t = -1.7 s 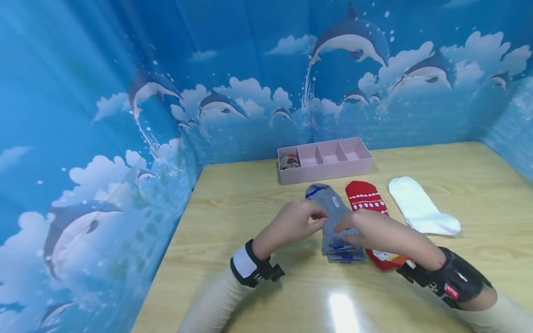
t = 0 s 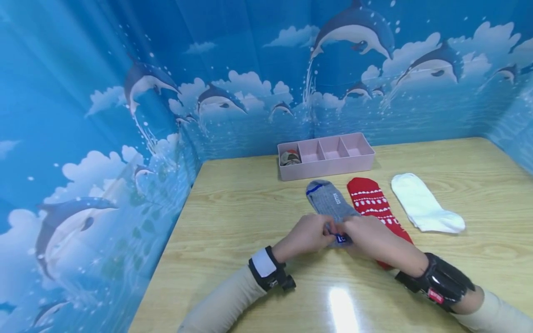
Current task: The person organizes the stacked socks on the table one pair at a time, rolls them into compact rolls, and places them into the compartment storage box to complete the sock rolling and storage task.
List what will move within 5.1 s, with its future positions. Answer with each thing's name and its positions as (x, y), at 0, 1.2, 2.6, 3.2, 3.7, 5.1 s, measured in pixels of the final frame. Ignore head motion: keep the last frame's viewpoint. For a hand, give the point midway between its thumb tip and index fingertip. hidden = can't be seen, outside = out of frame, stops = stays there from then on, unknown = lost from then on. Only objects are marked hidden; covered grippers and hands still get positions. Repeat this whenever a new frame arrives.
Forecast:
left hand: (333, 238) (324, 244) (333, 239) (325, 244) stops

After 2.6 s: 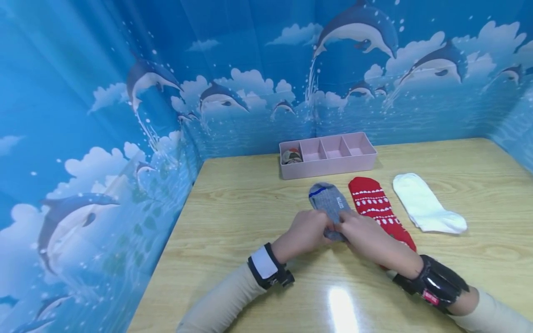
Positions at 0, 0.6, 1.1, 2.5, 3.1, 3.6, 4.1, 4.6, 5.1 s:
left hand: (334, 239) (325, 243) (322, 244) (325, 245) (324, 241) (328, 238) stops

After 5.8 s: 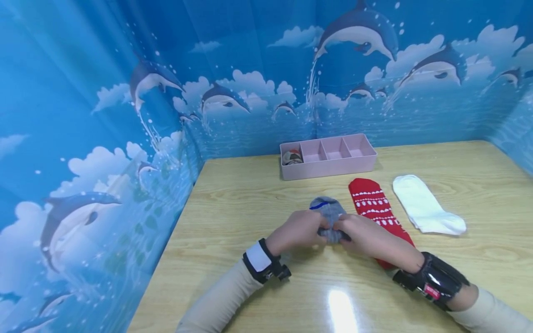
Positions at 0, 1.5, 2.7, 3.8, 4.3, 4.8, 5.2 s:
gray socks with blue trim: (330, 217) (329, 219) (330, 222) (331, 229) stops

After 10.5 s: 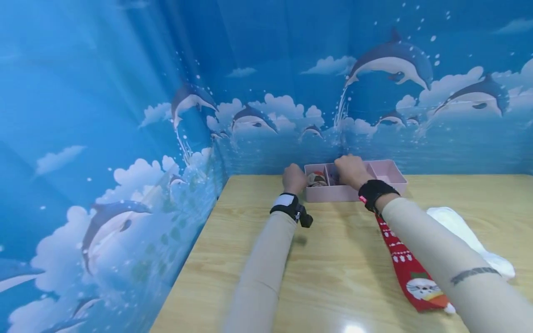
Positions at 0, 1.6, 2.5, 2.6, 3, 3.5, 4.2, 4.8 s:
red patterned socks: (407, 262) (407, 262) (407, 262) (407, 262) (407, 252) (406, 248) (406, 247) (407, 242)
left hand: (303, 178) (306, 179) (391, 259) (396, 274) (397, 305) (394, 296) (389, 300) (391, 288)
right hand: (339, 173) (342, 185) (415, 289) (416, 296) (403, 301) (399, 296) (403, 294) (399, 284)

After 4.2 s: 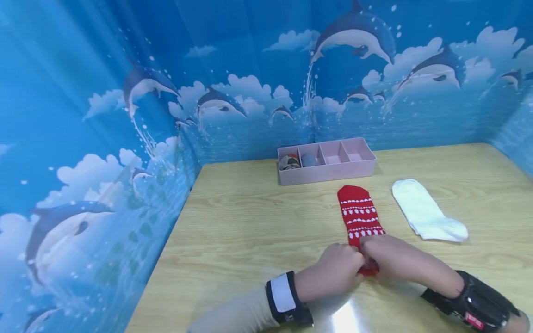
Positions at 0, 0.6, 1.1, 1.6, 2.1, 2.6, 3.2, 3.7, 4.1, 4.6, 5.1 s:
red patterned socks: (361, 227) (361, 222) (361, 221) (359, 217) (360, 217) (360, 218) (359, 215) (354, 214) stops
left hand: (358, 276) (359, 264) (360, 262) (361, 257) (360, 262) (357, 260) (354, 255) (354, 250) (353, 248) (354, 246) (355, 251)
right hand: (370, 269) (367, 260) (368, 262) (367, 253) (368, 260) (372, 258) (366, 251) (364, 244) stops

